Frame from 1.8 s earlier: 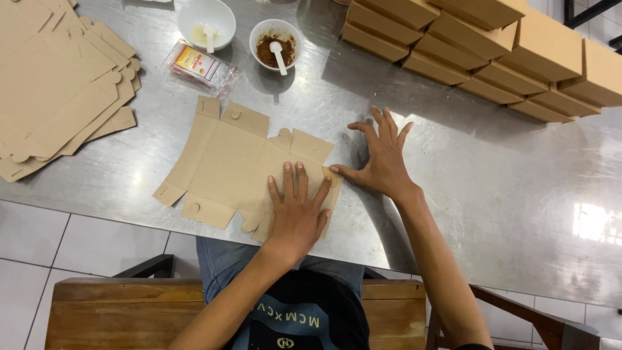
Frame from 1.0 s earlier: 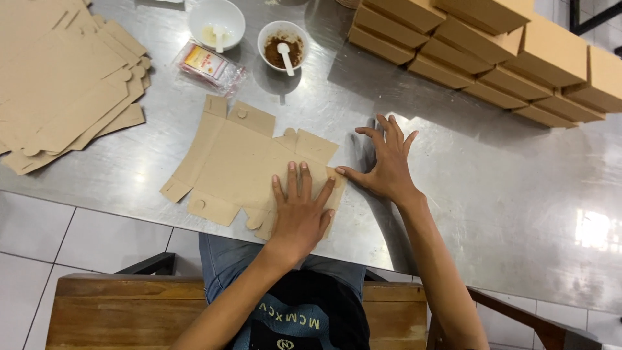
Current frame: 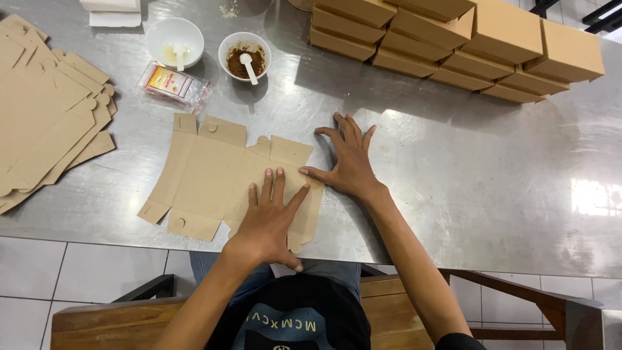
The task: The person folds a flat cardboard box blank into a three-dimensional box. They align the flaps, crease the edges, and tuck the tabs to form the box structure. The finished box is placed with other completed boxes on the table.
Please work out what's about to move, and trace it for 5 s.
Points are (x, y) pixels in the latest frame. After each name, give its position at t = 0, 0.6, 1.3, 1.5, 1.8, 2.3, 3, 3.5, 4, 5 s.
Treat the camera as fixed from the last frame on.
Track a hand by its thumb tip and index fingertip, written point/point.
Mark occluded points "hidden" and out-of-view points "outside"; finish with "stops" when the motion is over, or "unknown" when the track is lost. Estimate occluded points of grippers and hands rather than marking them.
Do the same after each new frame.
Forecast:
flat brown cardboard box blank: (233, 183) (256, 194) (282, 195) stops
left hand: (304, 270)/(304, 189) (332, 218)/(333, 216) (350, 187)/(351, 180) stops
right hand: (302, 172)/(316, 132) (375, 181)/(376, 169) (349, 192)/(376, 170) (346, 194)/(376, 168) (346, 193)/(375, 168) (359, 187)/(376, 169) (355, 191)/(376, 169) (347, 194)/(375, 169) (357, 190)/(376, 171) (351, 190)/(376, 170)

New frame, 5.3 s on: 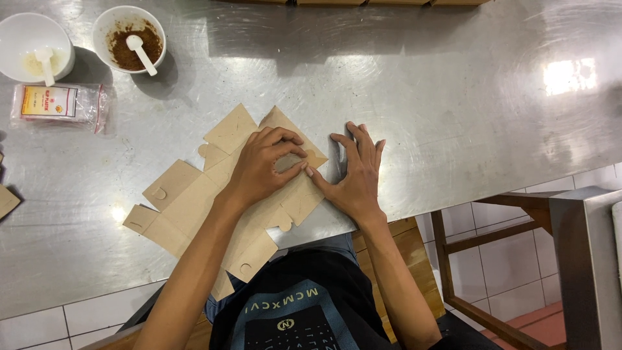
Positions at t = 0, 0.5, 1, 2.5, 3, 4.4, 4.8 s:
flat brown cardboard box blank: (232, 194) (232, 195) (232, 195) (233, 197) (231, 201) (212, 218) (212, 217)
left hand: (305, 164)/(304, 157) (305, 164)/(305, 157) (306, 164)/(305, 157) (272, 131)/(263, 101) (247, 129)/(253, 108) (279, 192)/(258, 154) (279, 189)/(264, 161)
right hand: (305, 171)/(331, 137) (320, 161)/(333, 137) (315, 166)/(332, 137) (302, 173)/(319, 154) (315, 186)/(310, 170) (282, 189)/(281, 156) (285, 198)/(284, 163)

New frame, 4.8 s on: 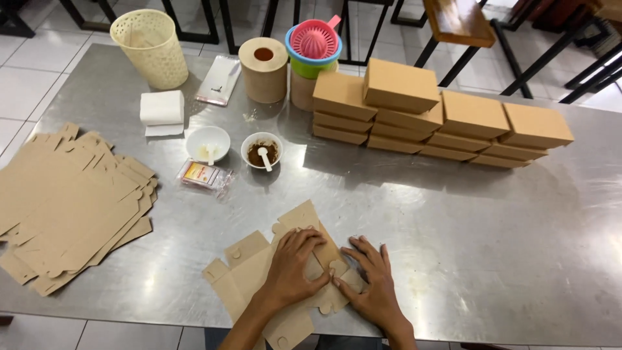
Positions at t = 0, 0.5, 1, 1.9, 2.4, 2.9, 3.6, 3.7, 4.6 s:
right hand: (335, 278)/(340, 249) (339, 273)/(343, 249) (339, 270)/(344, 246) (346, 265)/(343, 247) (332, 276)/(341, 246) (341, 267)/(343, 246) (349, 264)/(344, 245) stops

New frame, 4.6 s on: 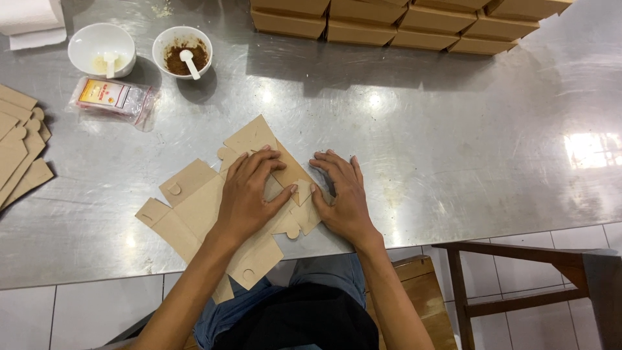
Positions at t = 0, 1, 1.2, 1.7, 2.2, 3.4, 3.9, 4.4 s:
flat brown cardboard box blank: (226, 205) (235, 211) (236, 202) (214, 186) stops
left hand: (294, 187)/(285, 167) (248, 271)/(262, 246) (207, 253)/(217, 238) (279, 217)/(287, 187) (285, 219)/(285, 187) (273, 207)/(273, 202) stops
right hand: (310, 186)/(309, 162) (319, 225)/(320, 222) (293, 253)/(299, 250) (243, 262)/(246, 255) (328, 176)/(312, 164) (284, 206)/(260, 151) (275, 188)/(264, 151) (286, 209)/(259, 147)

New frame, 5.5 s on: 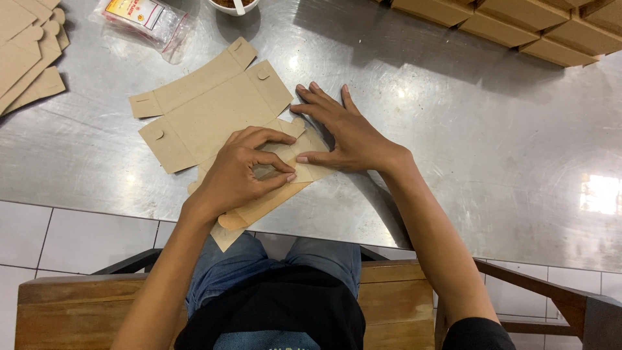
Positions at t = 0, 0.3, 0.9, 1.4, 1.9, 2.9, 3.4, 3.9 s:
right hand: (295, 163)/(290, 109) (298, 179)/(290, 108) (299, 183)/(289, 108) (294, 160)/(289, 109) (300, 184)/(289, 110) (294, 158)/(290, 111) (300, 179)/(289, 111) (302, 185)/(289, 110)

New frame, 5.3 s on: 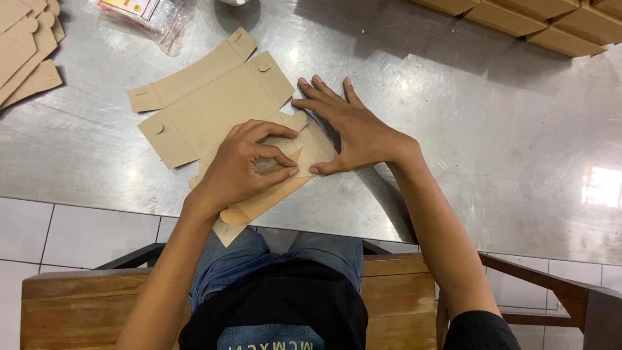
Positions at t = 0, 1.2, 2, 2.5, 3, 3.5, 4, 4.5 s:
flat brown cardboard box blank: (232, 132) (239, 139) (231, 146) (236, 148) (240, 146) (264, 149) (293, 146) (291, 142)
left hand: (295, 174)/(296, 168) (252, 145)/(255, 144) (238, 237)/(255, 228) (273, 238)/(287, 198) (282, 241)/(291, 222) (326, 223)/(322, 216) (330, 219)/(341, 197) (328, 181)/(331, 175)
right hand: (308, 177)/(291, 103) (313, 125)/(309, 101) (326, 168)/(313, 165) (349, 186)/(320, 161) (351, 199)/(325, 183) (330, 240)/(341, 216) (379, 189)/(377, 185) (363, 191)/(363, 190)

